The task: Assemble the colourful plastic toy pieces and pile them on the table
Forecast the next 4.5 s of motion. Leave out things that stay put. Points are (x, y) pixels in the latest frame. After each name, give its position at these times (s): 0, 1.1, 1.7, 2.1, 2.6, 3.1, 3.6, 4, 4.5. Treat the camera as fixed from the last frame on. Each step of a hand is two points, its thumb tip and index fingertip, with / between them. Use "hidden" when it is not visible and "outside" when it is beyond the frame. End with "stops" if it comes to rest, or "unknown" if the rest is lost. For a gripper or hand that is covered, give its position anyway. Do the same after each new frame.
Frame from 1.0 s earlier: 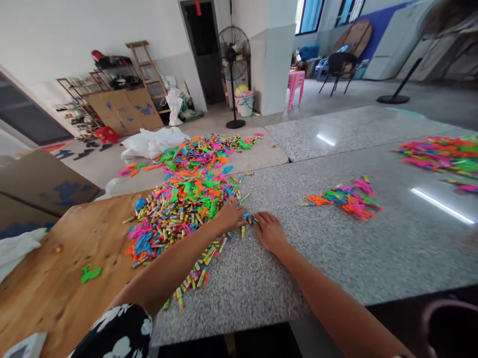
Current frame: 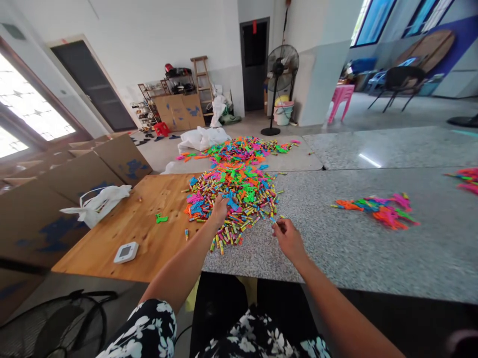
blue toy gun: hidden (257, 220) (256, 216) (256, 216) (321, 209) (369, 215) stops
striped toy dart: (279, 221) (268, 216) (268, 219) (267, 221) (326, 221) hidden hidden hidden hidden
green toy gun: hidden hidden hidden hidden hidden hidden (248, 184) (247, 188) (261, 213)
striped toy dart: hidden hidden hidden hidden hidden (287, 226) (289, 244) (297, 233) (275, 219)
right hand: (274, 224)/(275, 225) (271, 217)/(269, 215) (271, 223)/(268, 217) (270, 225)/(266, 220) (321, 218)/(322, 221) (286, 233)/(286, 228) (291, 244)/(290, 243) (294, 231)/(296, 234) (277, 221)/(275, 218)

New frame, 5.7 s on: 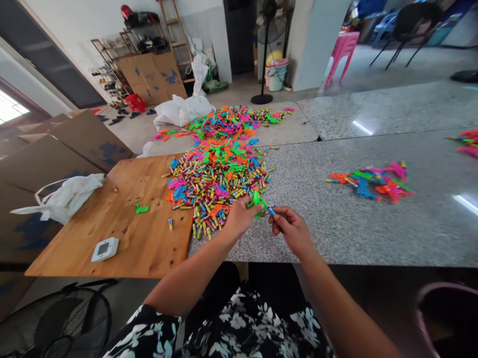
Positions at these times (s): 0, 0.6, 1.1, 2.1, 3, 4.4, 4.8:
green toy gun: (258, 203) (320, 176) (348, 163) stops
striped toy dart: (270, 211) (329, 186) hidden hidden hidden hidden hidden
green and orange toy guns: hidden hidden (219, 172) (252, 213) (342, 175) hidden hidden
striped toy dart: hidden (269, 211) (266, 213) (258, 205) hidden hidden hidden
pink toy gun: hidden hidden hidden hidden (221, 192) (244, 186) (254, 191)
striped toy dart: hidden hidden hidden hidden (269, 205) (254, 202) (259, 204)
left hand: (267, 205)/(262, 207) (244, 185)/(242, 181) (232, 176)/(229, 173) (250, 212)/(252, 212) (218, 199)/(213, 195) (243, 188)/(240, 193) (251, 195)/(248, 196)
right hand: (274, 215)/(272, 212) (322, 191)/(321, 190) (269, 219)/(267, 216) (264, 209)/(256, 203) (295, 198)/(296, 191) (255, 206)/(256, 202) (260, 205)/(260, 203)

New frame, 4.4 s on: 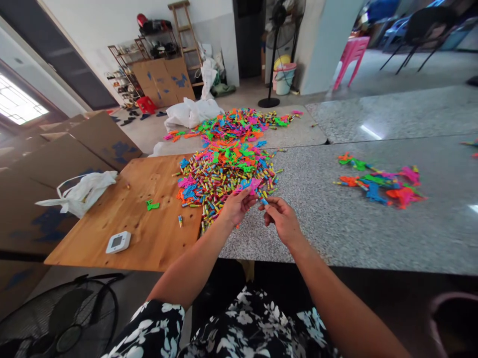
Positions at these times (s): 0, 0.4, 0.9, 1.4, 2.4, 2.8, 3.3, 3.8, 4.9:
pink toy gun: (253, 186) (263, 190) (264, 193) (281, 197) hidden hidden hidden hidden hidden
striped toy dart: (264, 201) (268, 203) (272, 203) (291, 203) hidden hidden hidden hidden hidden
orange toy gun: hidden (227, 211) (227, 211) (227, 211) (215, 207) (221, 209) (233, 208) (239, 204) (396, 192)
left hand: (252, 187)/(250, 192) (261, 194)/(257, 196) (264, 195)/(261, 197) (263, 204)/(260, 205) (220, 201)/(216, 203) (225, 194)/(227, 201) (239, 195)/(236, 194) (243, 194)/(241, 193) (223, 163)/(219, 156)
right hand: (265, 205)/(265, 201) (270, 204)/(269, 202) (273, 206)/(272, 202) (296, 202)/(294, 199) (244, 212)/(240, 208) (242, 202)/(245, 203) (249, 207)/(248, 204) (253, 207)/(252, 204) (277, 199)/(276, 199)

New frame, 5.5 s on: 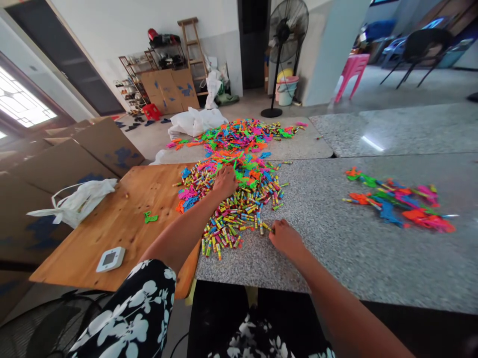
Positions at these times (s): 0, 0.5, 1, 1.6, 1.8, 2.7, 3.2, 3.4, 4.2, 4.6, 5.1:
orange and green toy guns: hidden (235, 184) (251, 215) (257, 252) (258, 252) (348, 194) hidden hidden hidden hidden hidden
yellow toy dart: (267, 227) (266, 228) (279, 224) (264, 237) (266, 239) (355, 205) hidden hidden hidden hidden hidden
green toy gun: hidden hidden hidden hidden hidden hidden (238, 174) (230, 179) (254, 230) (254, 230) (257, 234)
striped toy dart: hidden hidden hidden hidden hidden hidden (259, 227) (265, 224) (273, 214) (265, 221) (266, 228)
left hand: (236, 182)/(235, 180) (245, 194)/(245, 185) (248, 211)/(249, 209) (261, 246)/(255, 250) (262, 247)/(257, 250) (239, 183)/(239, 184) (235, 180)/(232, 175) (226, 184)/(225, 180) (253, 227)/(248, 230) (254, 228)/(256, 225) (256, 232)/(258, 231)
right hand: (271, 231)/(272, 228) (268, 231)/(269, 231) (277, 227)/(277, 224) (266, 241)/(261, 235) (269, 240)/(264, 238) (340, 213)/(335, 214) (261, 233)/(263, 229) (267, 227)/(267, 228) (270, 218)/(271, 218) (268, 224)/(267, 220) (269, 227)/(267, 228)

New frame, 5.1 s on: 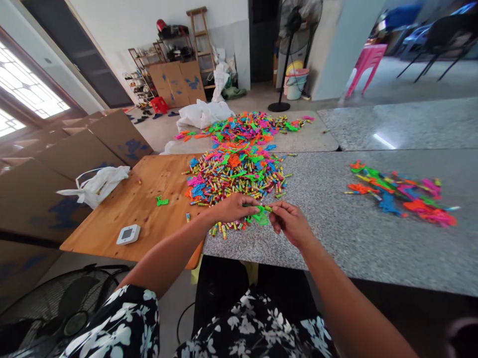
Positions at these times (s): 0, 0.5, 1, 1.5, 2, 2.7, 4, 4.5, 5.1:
green toy gun: (261, 215) (261, 215) (276, 225) hidden hidden hidden hidden hidden hidden
striped toy dart: (269, 209) (271, 210) (288, 221) hidden hidden hidden hidden hidden hidden
green toy gun: hidden hidden hidden hidden (240, 167) (250, 202) (312, 193) hidden hidden
left hand: (260, 212)/(262, 213) (263, 212)/(264, 213) (270, 208)/(268, 210) (244, 164)/(241, 155) (238, 163)/(237, 166) (256, 198)/(251, 197) (260, 194)/(261, 192) (259, 187)/(254, 183) (241, 201)/(237, 202)
right hand: (272, 207)/(270, 210) (275, 207)/(273, 212) (293, 217)/(295, 223) (289, 201)/(288, 196) (275, 210)/(277, 209) (269, 204)/(267, 202) (325, 200)/(325, 200) (282, 197)/(284, 196) (267, 217)/(264, 215)

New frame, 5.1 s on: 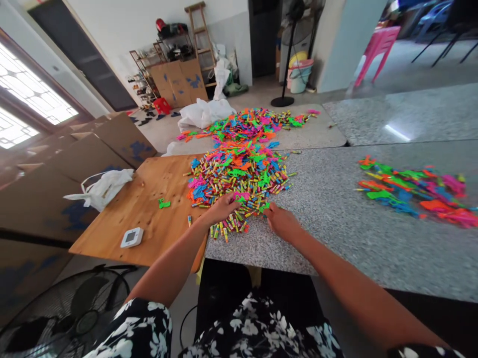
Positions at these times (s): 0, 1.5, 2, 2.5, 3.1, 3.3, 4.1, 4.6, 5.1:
pink and green toy guns: (240, 202) (252, 217) (288, 203) (348, 188) stops
striped toy dart: (267, 209) (260, 208) (300, 202) hidden hidden hidden hidden hidden hidden
pink toy gun: hidden hidden (197, 184) (197, 184) (197, 188) (197, 189) (203, 189) (208, 190) (242, 213)
left hand: (242, 204)/(238, 204) (255, 216)/(251, 221) (244, 204)/(243, 204) (208, 195)/(203, 187) (193, 190)/(196, 189) (194, 193)/(197, 192) unknown
right hand: (270, 219)/(266, 217) (266, 216)/(257, 207) (303, 206)/(300, 198) (263, 217)/(257, 209) (258, 220)/(258, 220) (256, 219)/(255, 219) (254, 223)/(257, 223) (253, 219)/(255, 215) (259, 213)/(258, 212)

